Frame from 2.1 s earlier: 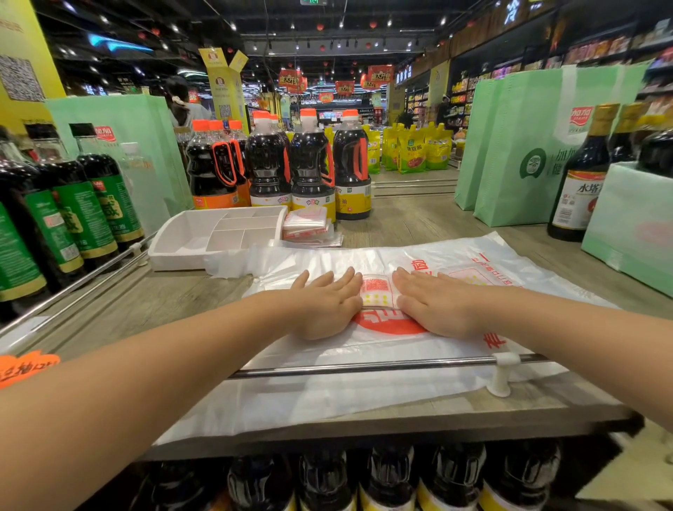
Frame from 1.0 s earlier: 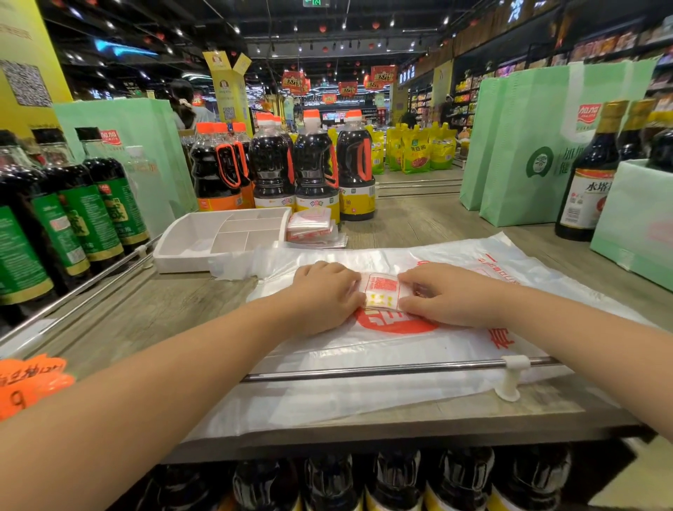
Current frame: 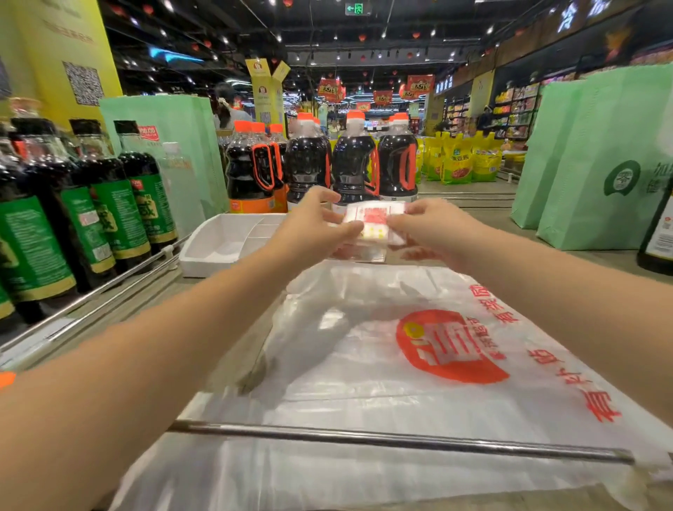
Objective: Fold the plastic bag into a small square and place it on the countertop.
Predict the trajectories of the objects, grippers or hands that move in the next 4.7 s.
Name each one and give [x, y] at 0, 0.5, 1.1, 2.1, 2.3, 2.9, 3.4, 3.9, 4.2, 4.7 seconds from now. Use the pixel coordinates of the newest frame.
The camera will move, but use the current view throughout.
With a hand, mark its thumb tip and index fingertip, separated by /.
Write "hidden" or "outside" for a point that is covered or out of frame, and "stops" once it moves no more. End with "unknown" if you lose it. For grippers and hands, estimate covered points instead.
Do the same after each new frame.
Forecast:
small folded white-and-red plastic bag: [374, 222] [347, 225] [346, 233] [352, 222] stops
white plastic bag with red logo: [442, 353] [442, 353] [442, 353] [442, 353] [442, 353] [427, 333] [439, 326] [424, 321] [424, 324] [439, 324]
left hand: [362, 223]/[345, 206] [325, 228]/[329, 231] [326, 249]/[333, 245] [347, 218]/[344, 206] [367, 267]/[376, 255] [315, 311]/[309, 307] [411, 456]/[426, 360] [392, 374]/[420, 363] [386, 364]/[384, 366] [356, 353]/[368, 360]
right hand: [383, 221]/[386, 225] [343, 224]/[365, 218] [362, 252]/[354, 233] [367, 232]/[369, 234] [398, 258]/[392, 237] [454, 342]/[445, 320] [471, 348]/[448, 314] [491, 400]/[440, 344] [530, 411]/[472, 361] [600, 381]/[573, 378]

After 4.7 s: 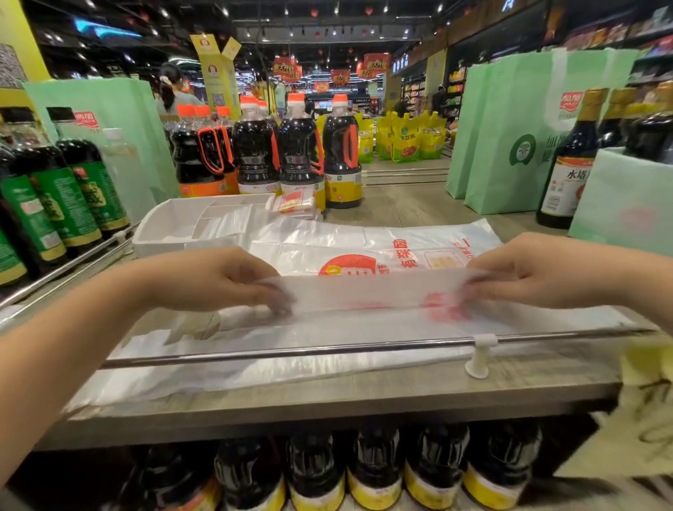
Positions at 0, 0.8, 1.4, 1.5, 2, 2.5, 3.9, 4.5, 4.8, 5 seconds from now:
white plastic bag with red logo: [368, 277] [378, 275] [378, 274] [377, 273] [376, 276] [367, 271] [372, 285] [366, 259] [365, 271] [367, 274]
left hand: [289, 296]/[303, 304] [347, 313]/[371, 290] [316, 300]/[345, 286] [319, 299]/[343, 283] [313, 294]/[320, 296] [312, 260]/[312, 244] [336, 306]/[346, 274] [318, 249]/[318, 231] [321, 270]/[328, 247] [335, 293]/[341, 268]
right hand: [467, 298]/[456, 302] [446, 289]/[433, 254] [447, 306]/[421, 285] [442, 304]/[421, 283] [441, 296]/[427, 290] [428, 259]/[426, 233] [427, 295]/[411, 271] [420, 248]/[418, 215] [414, 265]/[404, 244] [410, 278]/[399, 262]

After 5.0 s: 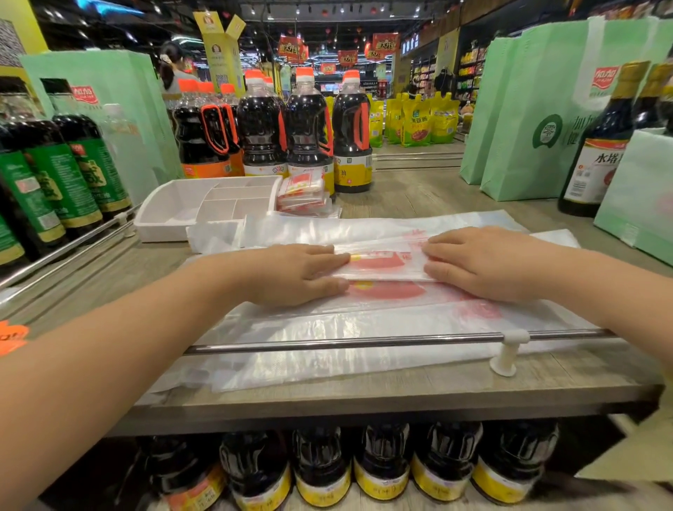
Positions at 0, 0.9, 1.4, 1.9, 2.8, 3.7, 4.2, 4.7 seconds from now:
white plastic bag with red logo: [381, 261] [375, 238] [374, 251] [368, 258] [384, 255] [383, 251] [391, 258] [393, 257]
left hand: [347, 281]/[352, 255] [348, 232]/[352, 231] [351, 231]/[373, 228] [338, 281]/[381, 259] [374, 296]/[397, 287] [381, 267]/[363, 225] [374, 299]/[384, 269] [374, 293]/[386, 266]
right hand: [428, 267]/[414, 249] [419, 235]/[404, 200] [404, 248]/[389, 242] [395, 274]/[387, 221] [407, 281]/[378, 262] [397, 274]/[391, 249] [402, 274]/[395, 237] [416, 286]/[389, 263]

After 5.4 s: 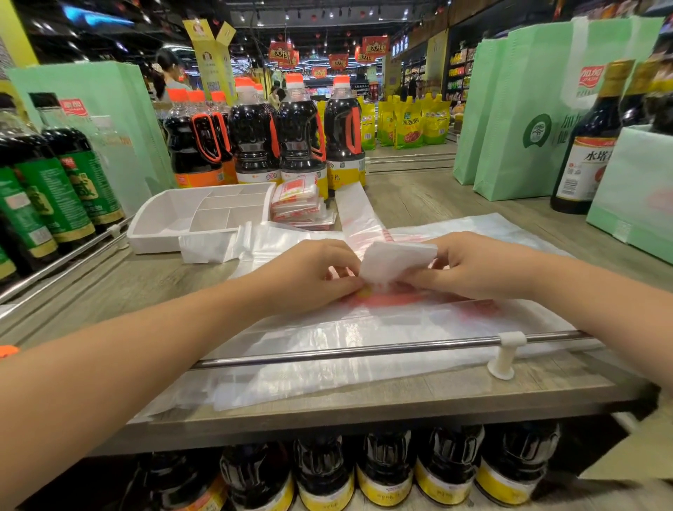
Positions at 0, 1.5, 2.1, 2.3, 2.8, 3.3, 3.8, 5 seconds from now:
left hand: [363, 282]/[371, 288] [377, 271]/[350, 289] [372, 277]/[375, 258] [376, 279]/[375, 259] [372, 299]/[375, 267] [355, 279]/[369, 274] [355, 267]/[365, 265] [368, 263]/[345, 286]
right hand: [402, 277]/[389, 276] [394, 269]/[415, 284] [395, 268]/[400, 240] [399, 264]/[405, 259] [397, 277]/[392, 268] [398, 287]/[381, 271] [393, 270]/[380, 262] [396, 260]/[411, 278]

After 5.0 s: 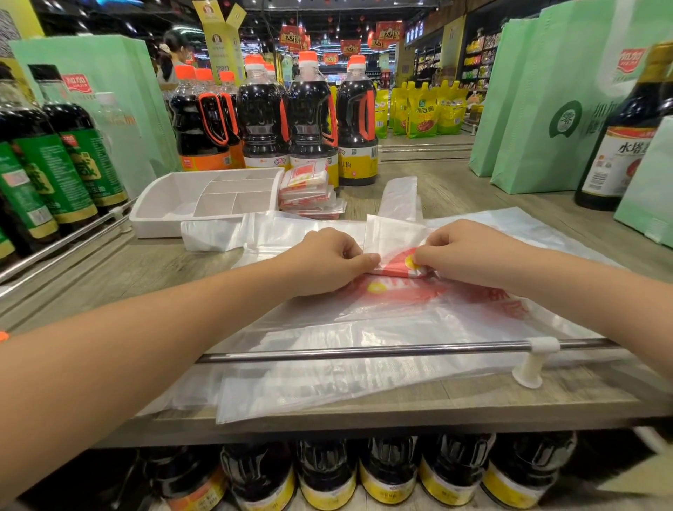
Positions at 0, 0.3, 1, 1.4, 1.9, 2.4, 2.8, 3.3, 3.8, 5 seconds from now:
left hand: [381, 255]/[355, 278] [373, 254]/[351, 271] [381, 275]/[384, 250] [367, 273]/[380, 263] [366, 268]/[377, 271] [367, 266]/[382, 259] [371, 242]/[361, 239] [373, 256]/[370, 238] [374, 274]/[376, 250] [364, 247]/[352, 262]
right hand: [411, 252]/[426, 272] [414, 261]/[438, 270] [397, 278]/[398, 252] [418, 281]/[396, 271] [415, 270]/[405, 266] [416, 263]/[400, 258] [405, 245]/[411, 223] [403, 255]/[401, 240] [402, 275]/[398, 249] [409, 253]/[417, 254]

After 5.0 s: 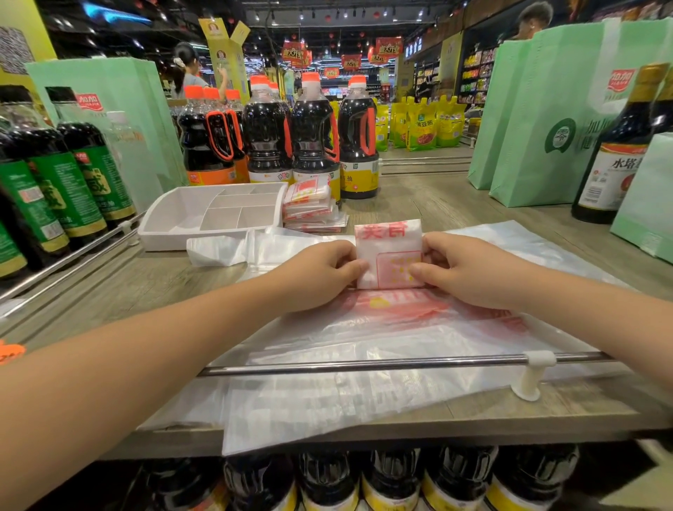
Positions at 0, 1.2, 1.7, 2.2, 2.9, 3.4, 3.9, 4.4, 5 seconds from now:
white plastic bag with red logo: [388, 255] [387, 262] [385, 263] [385, 280] [382, 281] [380, 280] [377, 279] [377, 278] [371, 283]
left hand: [365, 261]/[354, 275] [372, 264]/[361, 240] [370, 264]/[369, 261] [374, 269]/[368, 265] [362, 274]/[365, 258] [387, 289]/[374, 256] [369, 266]/[370, 268] [370, 280]/[369, 252] [351, 265]/[354, 253]
right hand: [410, 267]/[418, 267] [405, 262]/[406, 257] [404, 264]/[410, 276] [392, 272]/[386, 266] [396, 278]/[394, 263] [392, 286]/[385, 261] [392, 281]/[392, 274] [388, 285]/[381, 254] [386, 284]/[409, 282]

